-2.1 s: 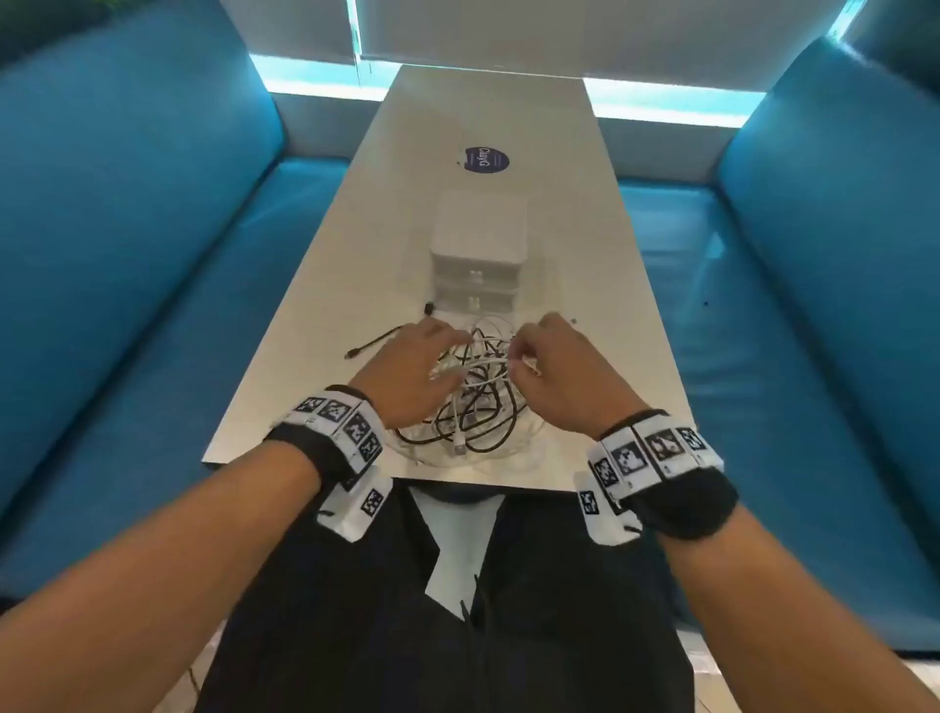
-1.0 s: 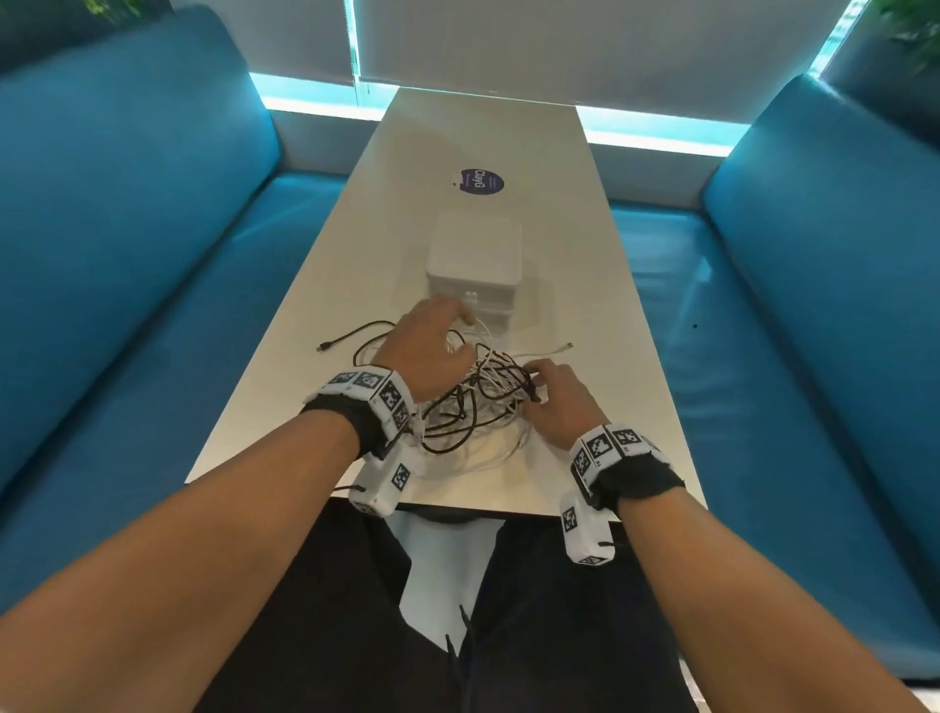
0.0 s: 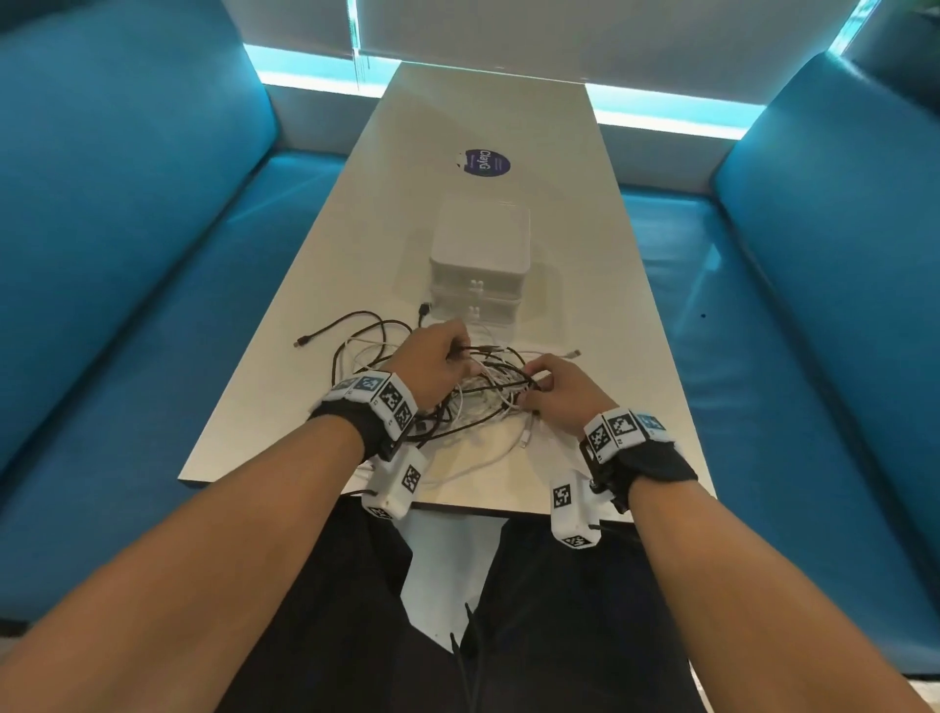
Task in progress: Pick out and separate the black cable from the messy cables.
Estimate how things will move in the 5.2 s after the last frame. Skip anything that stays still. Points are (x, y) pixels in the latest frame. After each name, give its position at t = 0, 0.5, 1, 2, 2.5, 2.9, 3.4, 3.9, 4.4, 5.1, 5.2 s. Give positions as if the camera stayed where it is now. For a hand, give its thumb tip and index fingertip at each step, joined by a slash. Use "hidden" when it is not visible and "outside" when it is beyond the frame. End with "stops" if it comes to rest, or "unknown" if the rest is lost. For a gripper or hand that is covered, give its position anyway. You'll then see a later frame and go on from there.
tangle of white and black cables: (441, 394) (440, 395) (422, 377) (415, 377) (412, 376) stops
thin black cable: (499, 379) (499, 379) (511, 372) (521, 365) (521, 358) (505, 362) (525, 371) (506, 369) (512, 368) stops
left hand: (478, 368)/(462, 357) (469, 356)/(463, 358) (467, 381)/(517, 343) (498, 373)/(495, 364) (506, 364)/(507, 367) (498, 369)/(496, 365) (493, 371)/(483, 363) (490, 374)/(484, 363) (491, 375)/(490, 376) (495, 364)/(474, 374) (496, 363)/(476, 377)
right hand: (520, 399)/(521, 379) (512, 389)/(521, 372) (522, 376)/(526, 380) (532, 364)/(529, 365) (512, 349)/(514, 356) (502, 347)/(505, 363) (542, 375)/(541, 374) (508, 375)/(504, 383) (506, 376)/(509, 379) (513, 364)/(509, 363) (510, 362)/(499, 363)

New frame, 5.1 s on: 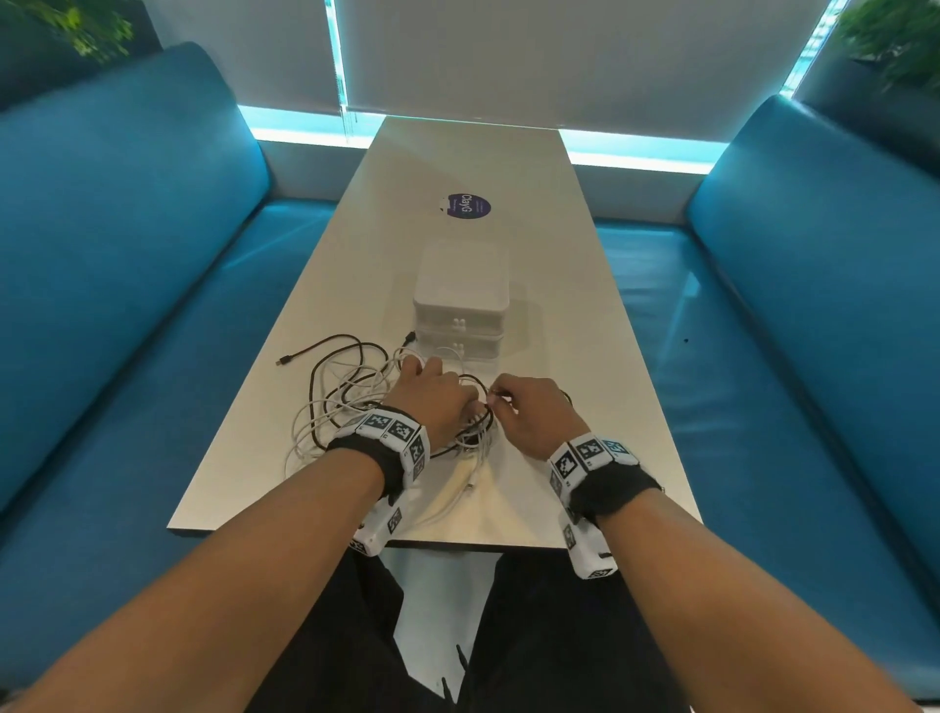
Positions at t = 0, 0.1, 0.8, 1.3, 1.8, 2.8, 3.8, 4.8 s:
tangle of white and black cables: (394, 407) (395, 409) (390, 408) (394, 408) (402, 409) (415, 415) (397, 410) (395, 409)
thin black cable: (496, 398) (495, 396) (507, 396) (525, 397) (524, 403) (529, 396) (537, 393) (529, 397)
left hand: (479, 399)/(460, 409) (480, 398)/(461, 412) (464, 396)/(465, 408) (469, 401)/(468, 398) (467, 398)/(463, 389) (450, 394)/(457, 385) (468, 398)/(467, 394) (464, 401)/(463, 397)
right hand: (496, 398)/(492, 397) (493, 397)/(483, 398) (497, 397)/(495, 388) (493, 398)/(498, 403) (517, 398)/(532, 403) (516, 401)/(523, 414) (535, 393)/(543, 394) (515, 398)/(524, 403)

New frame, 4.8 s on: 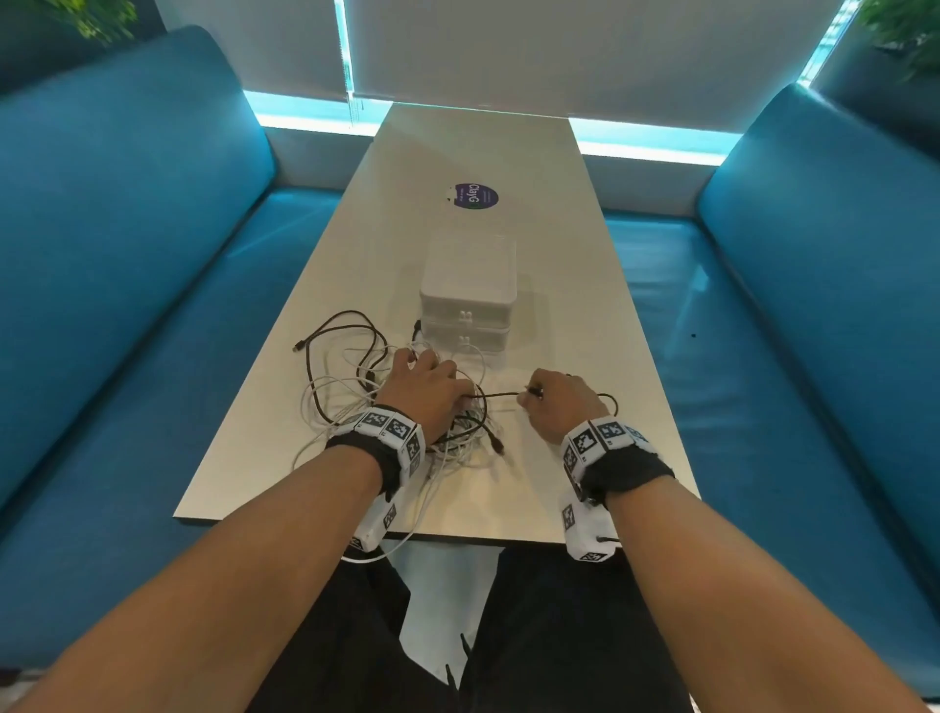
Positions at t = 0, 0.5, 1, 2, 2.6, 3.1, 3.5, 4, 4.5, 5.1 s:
tangle of white and black cables: (399, 401) (400, 401) (401, 404) (413, 415) (409, 416) (410, 418) (415, 417) (418, 416) (435, 422) (435, 425)
thin black cable: (535, 391) (529, 378) (539, 379) (545, 377) (559, 371) (559, 373) (579, 375) (573, 373) (578, 367) (570, 367)
left hand: (469, 394)/(468, 391) (455, 399)/(464, 395) (469, 396)/(464, 395) (469, 408)/(461, 402) (466, 404)/(467, 400) (470, 402)/(470, 398) (476, 405)/(467, 404) (474, 400)/(471, 401) (439, 395)/(446, 391) (461, 398)/(464, 394)
right hand: (520, 392)/(530, 397) (489, 397)/(487, 399) (516, 393)/(525, 396) (489, 405)/(499, 416) (486, 397)/(487, 376) (475, 407)/(484, 408) (505, 403)/(515, 413) (488, 401)/(493, 389) (496, 392)/(505, 408) (480, 395)/(501, 399)

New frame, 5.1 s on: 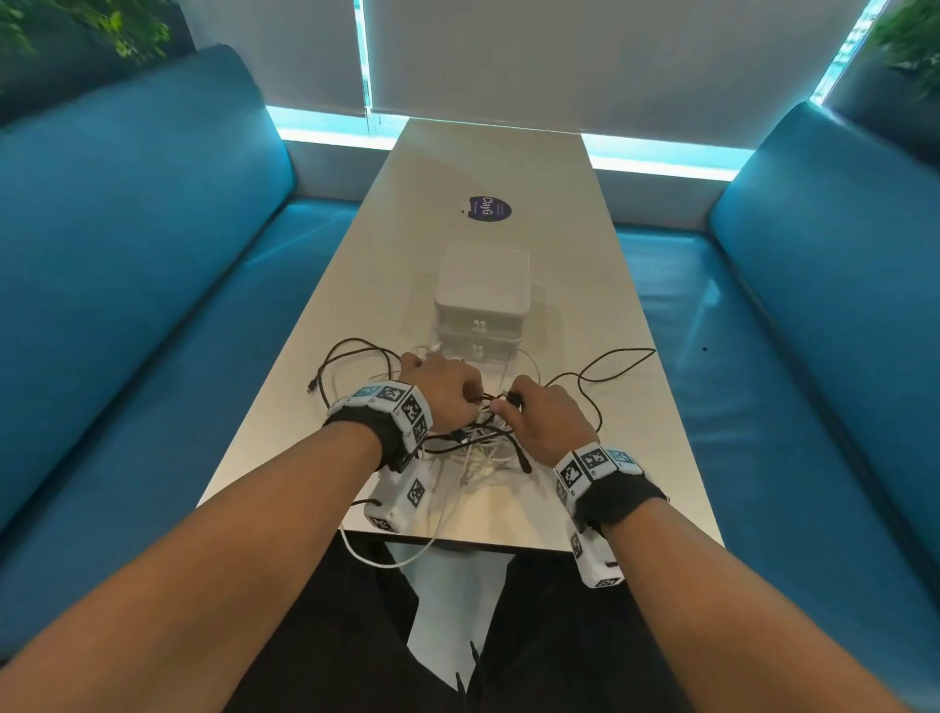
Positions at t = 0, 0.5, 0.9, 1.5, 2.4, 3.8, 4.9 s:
tangle of white and black cables: (448, 431) (445, 431) (451, 429) (454, 431) (450, 428) (454, 427) (432, 418)
thin black cable: (582, 376) (575, 377) (580, 377) (584, 378) (595, 383) (605, 390) (622, 384)
left hand: (474, 405)/(477, 401) (468, 411)/(471, 399) (475, 402)/(469, 398) (473, 415)/(472, 378) (459, 404)/(460, 402) (477, 386)/(456, 392) (481, 401)/(493, 387)
right hand: (493, 403)/(514, 407) (492, 396)/(505, 408) (501, 398)/(515, 414) (507, 400)/(519, 417) (516, 409)/(529, 426) (532, 415)/(543, 432) (555, 401)/(572, 418)

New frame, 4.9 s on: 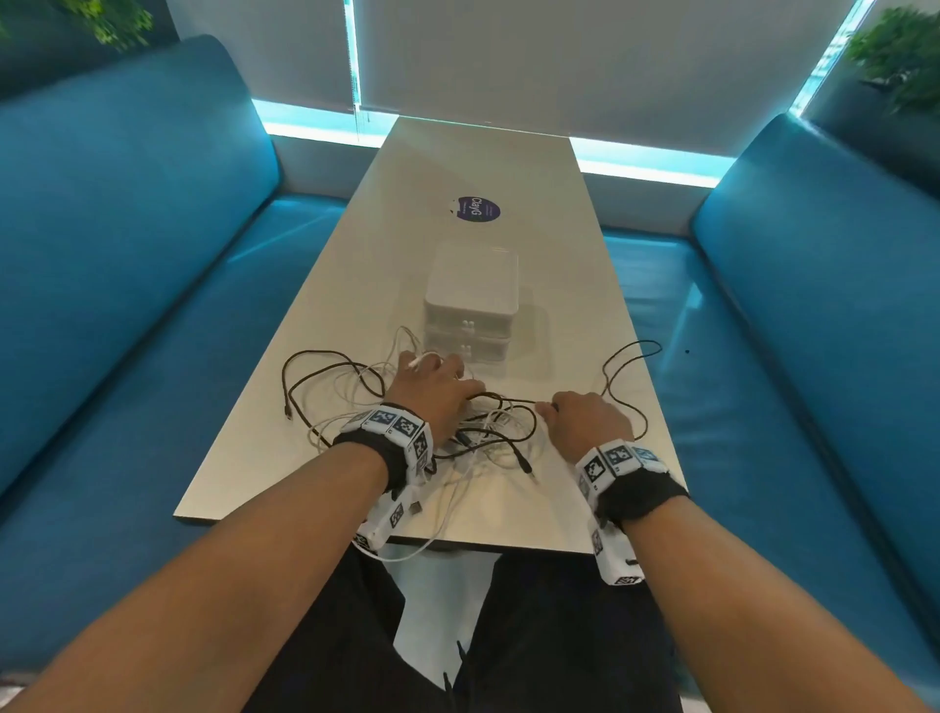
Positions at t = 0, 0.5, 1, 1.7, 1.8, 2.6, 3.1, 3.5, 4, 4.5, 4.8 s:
thin black cable: (608, 385) (623, 399) (644, 407) (622, 409) (637, 412) (622, 404) (626, 399) (625, 393) (638, 389) (634, 393) (625, 400)
left hand: (469, 400)/(481, 387) (462, 396)/(472, 391) (456, 401)/(455, 395) (458, 404)/(458, 398) (454, 403)/(459, 396) (441, 410)/(477, 385) (443, 404)/(465, 391) (451, 403)/(476, 392) (432, 403)/(459, 372) (485, 389)/(481, 380) (477, 393)/(478, 384)
right hand: (542, 401)/(559, 418) (516, 407)/(517, 397) (568, 407)/(574, 408) (511, 405)/(515, 408) (541, 401)/(541, 402) (537, 414)/(536, 417) (544, 410)/(546, 409) (544, 418)/(544, 416) (580, 418)/(579, 408) (532, 408)/(537, 422) (495, 438)/(510, 464)

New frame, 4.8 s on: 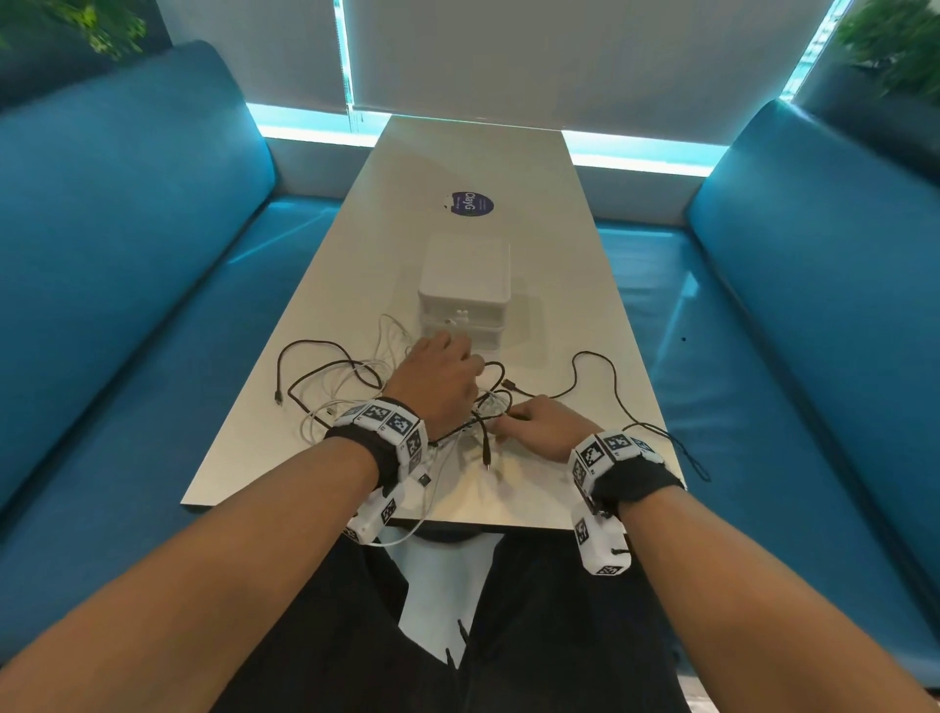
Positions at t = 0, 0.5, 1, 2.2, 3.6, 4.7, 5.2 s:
thin black cable: (614, 381) (614, 381) (614, 381) (628, 363) (619, 360) stops
left hand: (471, 379)/(472, 370) (498, 428)/(499, 417) (489, 395)/(487, 402) (475, 399)/(471, 418) (467, 404)/(456, 417) stops
right hand: (490, 422)/(506, 447) (502, 435)/(509, 444) (504, 388)/(520, 401) (493, 369)/(492, 385) (514, 372)/(521, 383) (486, 381)/(481, 398) (481, 380)/(485, 388)

